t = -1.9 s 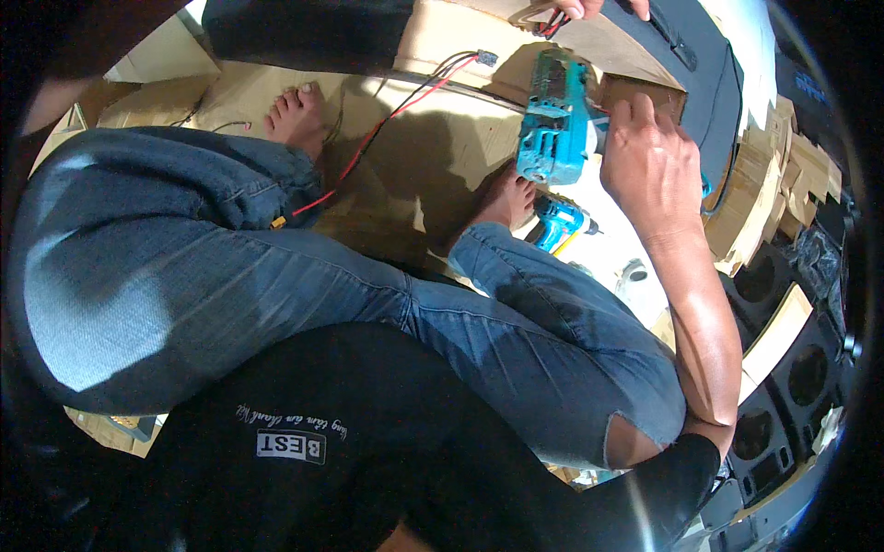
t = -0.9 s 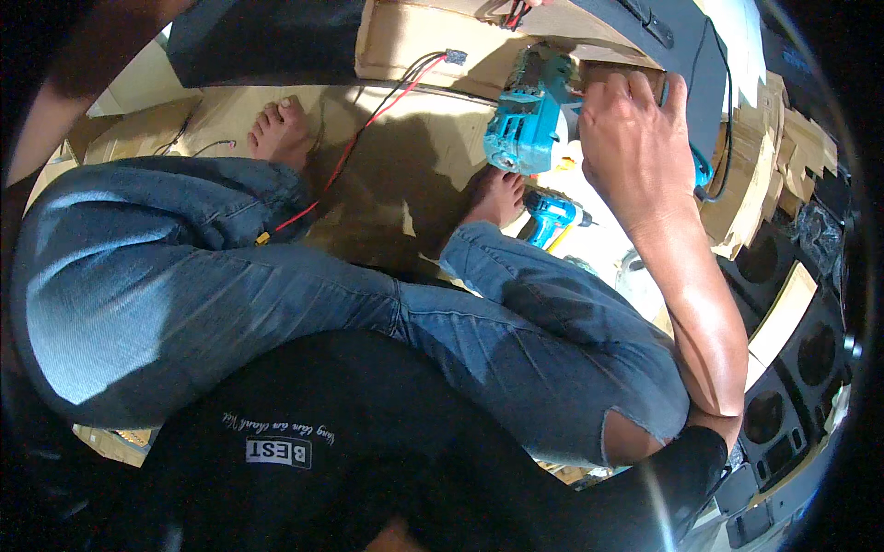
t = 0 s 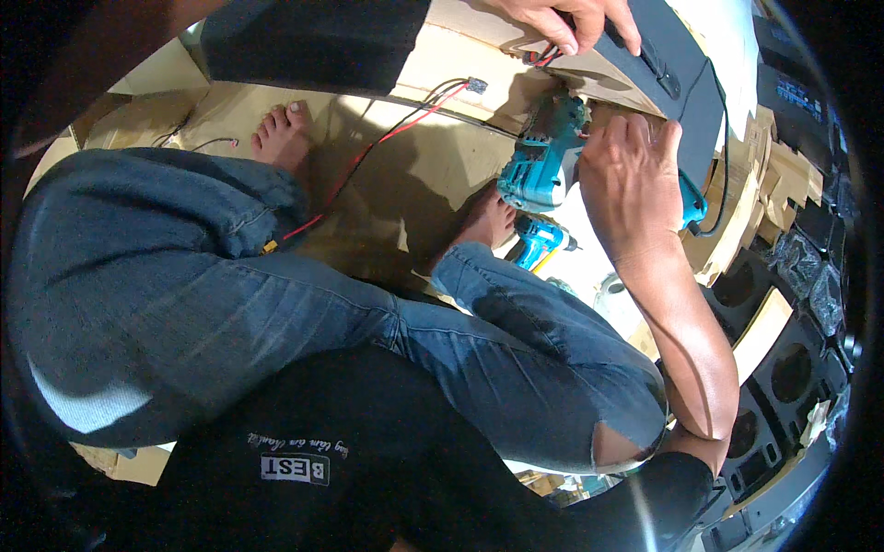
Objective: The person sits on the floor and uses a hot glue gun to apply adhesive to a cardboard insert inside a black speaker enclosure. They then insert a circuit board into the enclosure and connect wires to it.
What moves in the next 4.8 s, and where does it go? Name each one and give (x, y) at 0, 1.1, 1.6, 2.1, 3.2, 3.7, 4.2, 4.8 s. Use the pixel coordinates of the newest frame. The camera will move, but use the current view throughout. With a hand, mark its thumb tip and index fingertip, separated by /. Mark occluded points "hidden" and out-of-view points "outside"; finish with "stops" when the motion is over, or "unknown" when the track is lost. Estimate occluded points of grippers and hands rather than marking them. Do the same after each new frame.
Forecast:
teal hot glue gun: (547, 155) (568, 157) (564, 187) (813, 323) (547, 188) (540, 162) (551, 158) (551, 161)
left hand: (296, 116)/(277, 106) (301, 113)/(280, 107) (306, 117)/(287, 106) (549, 48)/(560, 44) (524, 18)/(559, 8) (527, 20)/(560, 9) (534, 26)/(568, 16) (538, 28)/(574, 17)
right hand: (609, 155)/(612, 150) (622, 161)/(629, 159) (638, 206)/(638, 190) (770, 264)/(804, 249) (502, 151)/(517, 130) (500, 119)/(510, 105) (514, 107)/(521, 100) (510, 106)/(517, 105)

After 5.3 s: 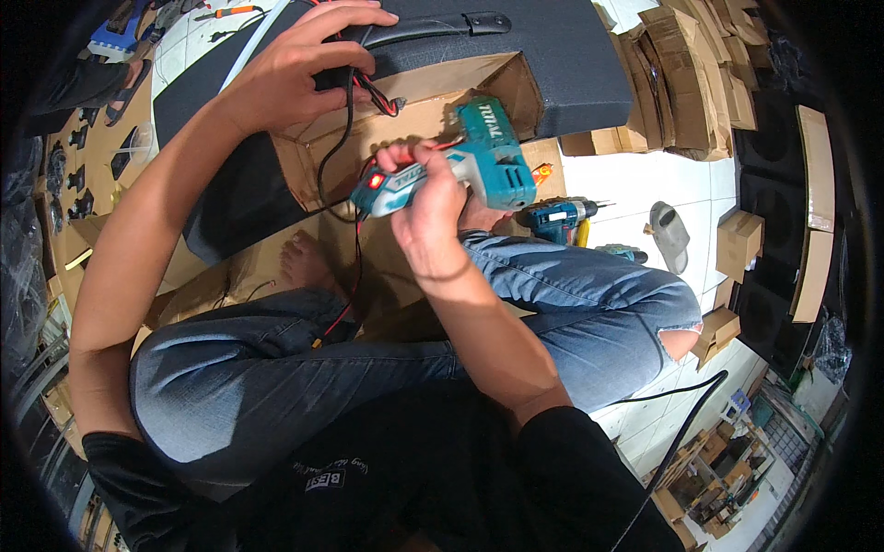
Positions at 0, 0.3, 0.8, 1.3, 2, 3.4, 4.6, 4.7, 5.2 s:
teal hot glue gun: (483, 157) (474, 176) (544, 201) (602, 40) (598, 24) (704, 95) (483, 155) stops
long white glue stick: (260, 37) (260, 37) (213, 93) (346, 406) (392, 426) (538, 342) (542, 316) stops
left hand: (358, 90)/(365, 63) (333, 87)/(390, 42) (239, 60)/(216, 66) (336, 465)/(339, 432) (394, 458)/(408, 448) (323, 288)/(359, 185) (279, 118)/(290, 71) stops
right hand: (416, 146)/(424, 138) (399, 184)/(422, 148) (422, 228)/(443, 118) (497, 30)/(509, 21) (505, 29)/(537, 17) (615, 34)/(653, 19) (427, 140)/(433, 127) (427, 137)/(433, 126) (430, 129)/(421, 128)

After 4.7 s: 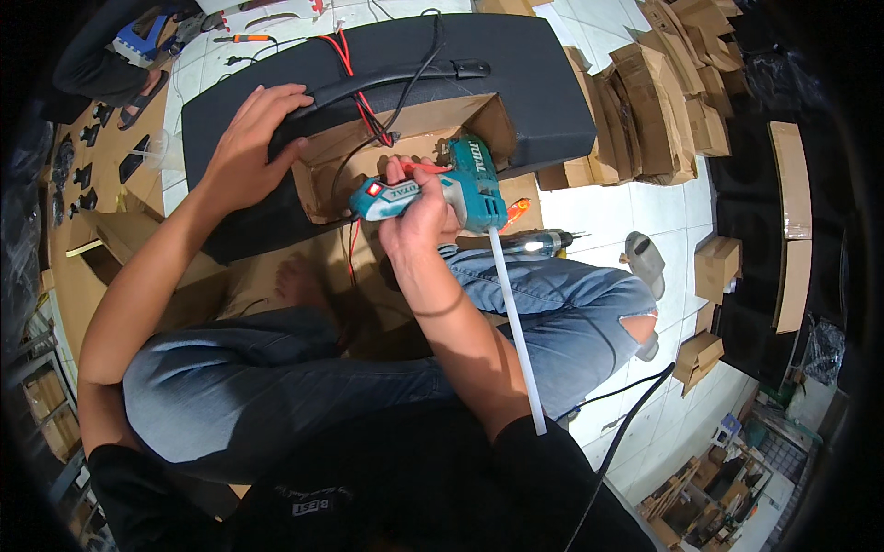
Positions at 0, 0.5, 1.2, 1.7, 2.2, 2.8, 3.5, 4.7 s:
teal hot glue gun: (464, 185) (466, 182) (460, 179) (466, 198) (645, 150) hidden (602, 116) (663, 33)
long white glue stick: (518, 331) (516, 331) (500, 329) (531, 350) (653, 386) (836, 348) (767, 326) (769, 174)
red and black wire bundle: (360, 98) (360, 98) (360, 98) (360, 98) (360, 98) (369, 117) (373, 163) (431, 103)
left hand: (294, 139)/(308, 100) (293, 139)/(309, 98) (293, 140)/(309, 99) (292, 138)/(308, 98) (304, 135)/(322, 100) (341, 94)/(356, 85) (349, 171)/(361, 154) (462, 177)/(451, 165)
right hand: (417, 168)/(422, 160) (419, 162)/(412, 161) (410, 162)/(410, 158) (413, 188)/(418, 175) (564, 138)/(564, 108) (730, 14)/outside (647, 48)/(619, 38) (626, 34)/(589, 19)

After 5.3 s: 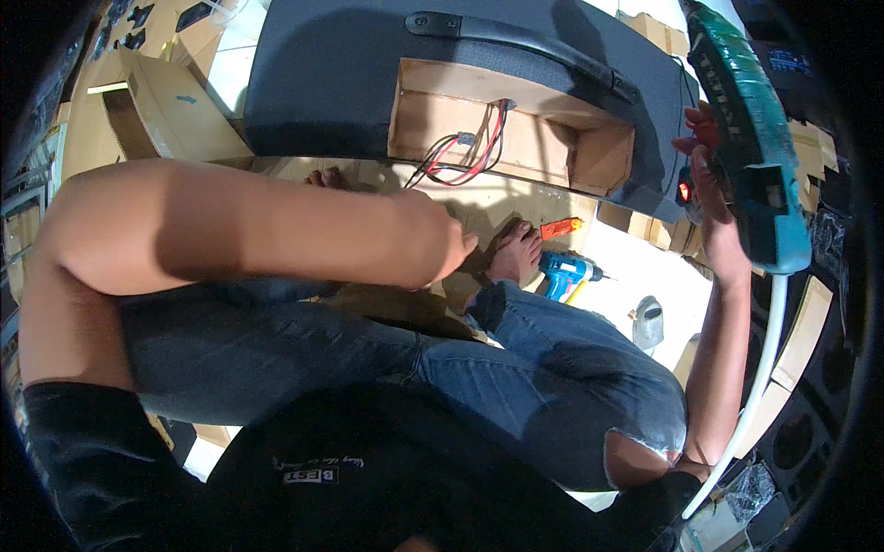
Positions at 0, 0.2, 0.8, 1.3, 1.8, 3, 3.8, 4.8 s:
teal hot glue gun: (749, 152) (720, 158) (738, 96) (494, 144) (480, 196) (472, 183) (473, 169) (467, 161)
long white glue stick: (756, 403) (716, 417) (621, 280) (484, 350) (478, 361) (465, 350) (466, 343) (472, 330)
red and black wire bundle: (463, 168) (466, 165) (485, 156) (431, 169) stops
left hand: (424, 272)/(464, 237) (409, 261)/(436, 217) (460, 209)/(467, 170) (492, 255)/(500, 246) (470, 281)/(484, 269) (462, 270)/(473, 254) (463, 258)/(476, 243) (465, 237)/(480, 229)
right hand: (693, 153)/(691, 113) (693, 179)/(709, 127) (747, 129)/(775, 91) (583, 156)/(577, 100) (550, 228)/(549, 155) (538, 223)/(529, 150) (542, 206)/(538, 144) (552, 160)/(537, 129)

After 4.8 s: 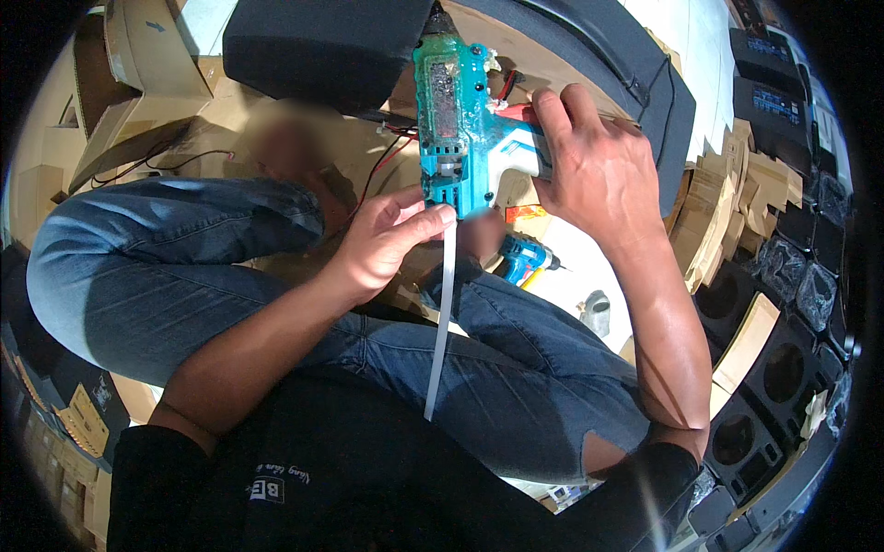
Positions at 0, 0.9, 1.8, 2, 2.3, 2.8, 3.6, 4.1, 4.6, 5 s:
teal hot glue gun: (461, 127) (471, 132) (485, 140) (487, 143) (493, 145) (500, 149) (516, 158) (524, 162) (534, 169) (542, 173)
long white glue stick: (443, 319) (445, 323) (452, 327) (452, 327) (453, 328) (455, 330) (465, 334) (468, 336) (473, 337) (477, 339)
left hand: (445, 212)/(459, 204) (451, 216)/(467, 207) (463, 223)/(479, 214) (465, 225)/(479, 217) (469, 226)/(482, 218) (476, 226)/(487, 222) (491, 233)/(500, 227) (499, 236)/(506, 234) (511, 241)/(516, 236) (518, 244)/(525, 237)
right hand: (557, 144)/(551, 107) (556, 162)/(560, 117) (563, 181)/(569, 126) (564, 184)/(572, 128) (566, 187)/(575, 129) (569, 192)/(580, 132) (582, 202)/(594, 145) (590, 209)/(601, 155) (594, 217)/(609, 169) (601, 224)/(613, 179)

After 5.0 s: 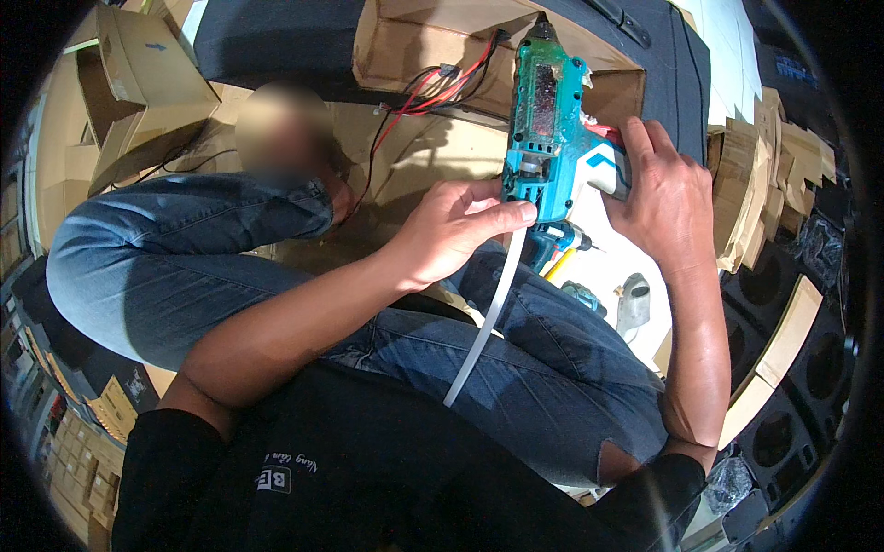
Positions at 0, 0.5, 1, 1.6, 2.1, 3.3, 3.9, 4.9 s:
teal hot glue gun: (550, 135) (563, 140) (575, 145) (592, 154) (605, 159) (561, 147) (545, 129) (553, 129)
long white glue stick: (490, 320) (496, 322) (502, 324) (508, 328) (510, 330) (443, 298) (399, 260) (394, 237)
left hand: (528, 213)/(538, 206) (539, 213)/(544, 214) (549, 219)/(555, 214) (566, 225)/(570, 219) (574, 224)/(573, 219) (492, 187)/(499, 194) (468, 153)/(469, 161) (482, 147)/(478, 164)
right hand: (624, 189)/(631, 137) (629, 193)/(640, 147) (638, 200)/(648, 160) (648, 212)/(658, 164) (651, 222)/(666, 173) (604, 241)/(637, 171) (570, 227)/(609, 185) (579, 230)/(615, 193)

